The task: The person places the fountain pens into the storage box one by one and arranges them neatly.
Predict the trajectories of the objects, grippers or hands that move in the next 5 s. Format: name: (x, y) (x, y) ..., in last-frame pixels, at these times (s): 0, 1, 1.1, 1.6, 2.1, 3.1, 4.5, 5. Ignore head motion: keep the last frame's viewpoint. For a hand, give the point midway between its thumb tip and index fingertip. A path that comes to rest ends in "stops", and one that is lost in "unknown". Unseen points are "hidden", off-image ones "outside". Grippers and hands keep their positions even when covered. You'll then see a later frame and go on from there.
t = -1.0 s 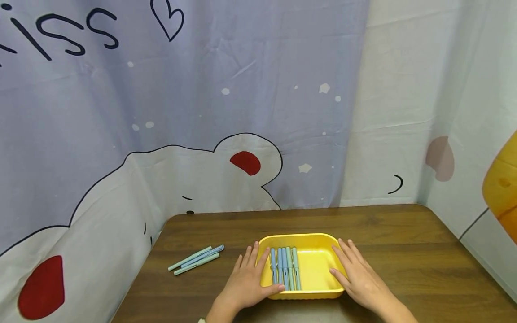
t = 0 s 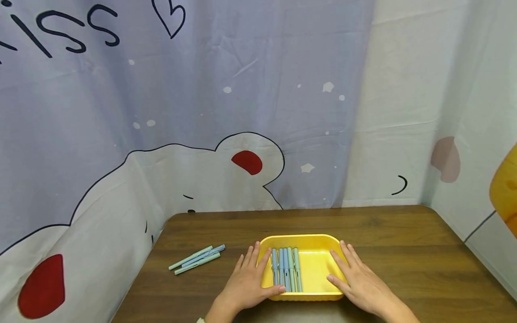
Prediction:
light green fountain pen: (198, 264) (198, 264) (198, 264) (198, 264) (198, 264) (205, 271) (249, 275) (270, 264)

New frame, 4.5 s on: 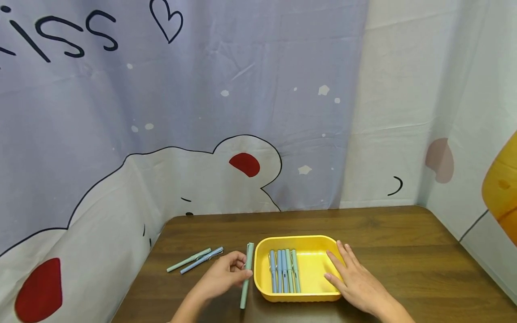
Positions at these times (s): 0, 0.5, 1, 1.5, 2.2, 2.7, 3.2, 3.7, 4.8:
light green fountain pen: (246, 275) (268, 263) (283, 261) (294, 259) (312, 265) (319, 266) (322, 269) stops
left hand: (248, 266) (269, 254) (283, 248) (294, 247) (310, 257) (317, 262) (321, 268) (324, 270) (324, 273)

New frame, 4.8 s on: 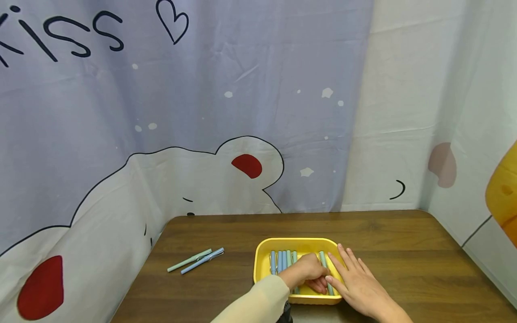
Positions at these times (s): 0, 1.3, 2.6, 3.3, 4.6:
left hand: (325, 276) (296, 249) (226, 258) (214, 259) (212, 260)

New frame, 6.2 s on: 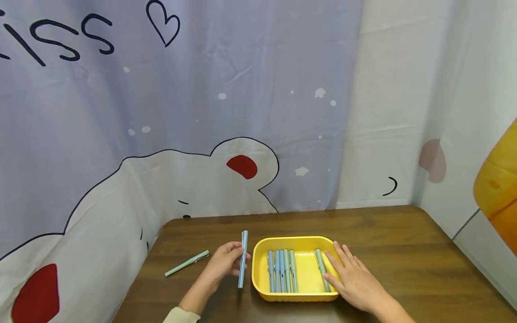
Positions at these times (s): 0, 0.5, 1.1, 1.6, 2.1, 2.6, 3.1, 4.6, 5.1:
light blue fountain pen: (243, 259) (261, 255) (276, 254) (288, 258) (297, 261) (306, 265) (311, 267) (316, 270) (316, 271)
left hand: (243, 245) (260, 244) (275, 242) (287, 245) (296, 249) (304, 252) (308, 257) (308, 261) (305, 260)

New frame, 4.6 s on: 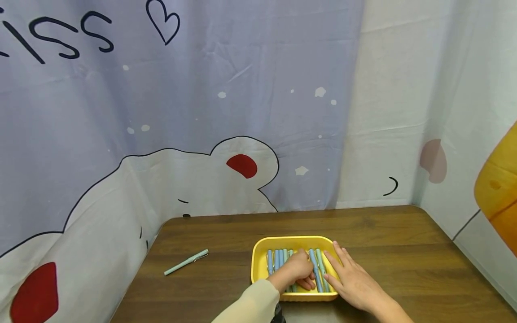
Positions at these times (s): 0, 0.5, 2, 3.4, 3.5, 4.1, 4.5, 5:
left hand: (308, 261) (305, 260) (236, 248) (193, 252) (193, 253) (191, 256) (192, 258) (193, 261)

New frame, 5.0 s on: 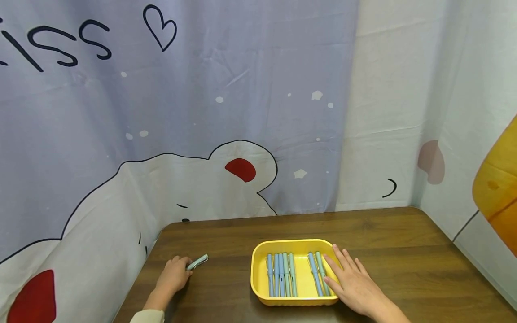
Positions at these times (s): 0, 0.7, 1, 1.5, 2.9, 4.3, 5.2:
light green fountain pen: (189, 267) (192, 270) (193, 268) (198, 269) (229, 263) (266, 264) (286, 265)
left hand: (192, 266) (193, 268) (193, 264) (197, 258) (229, 249) (265, 250) (283, 253)

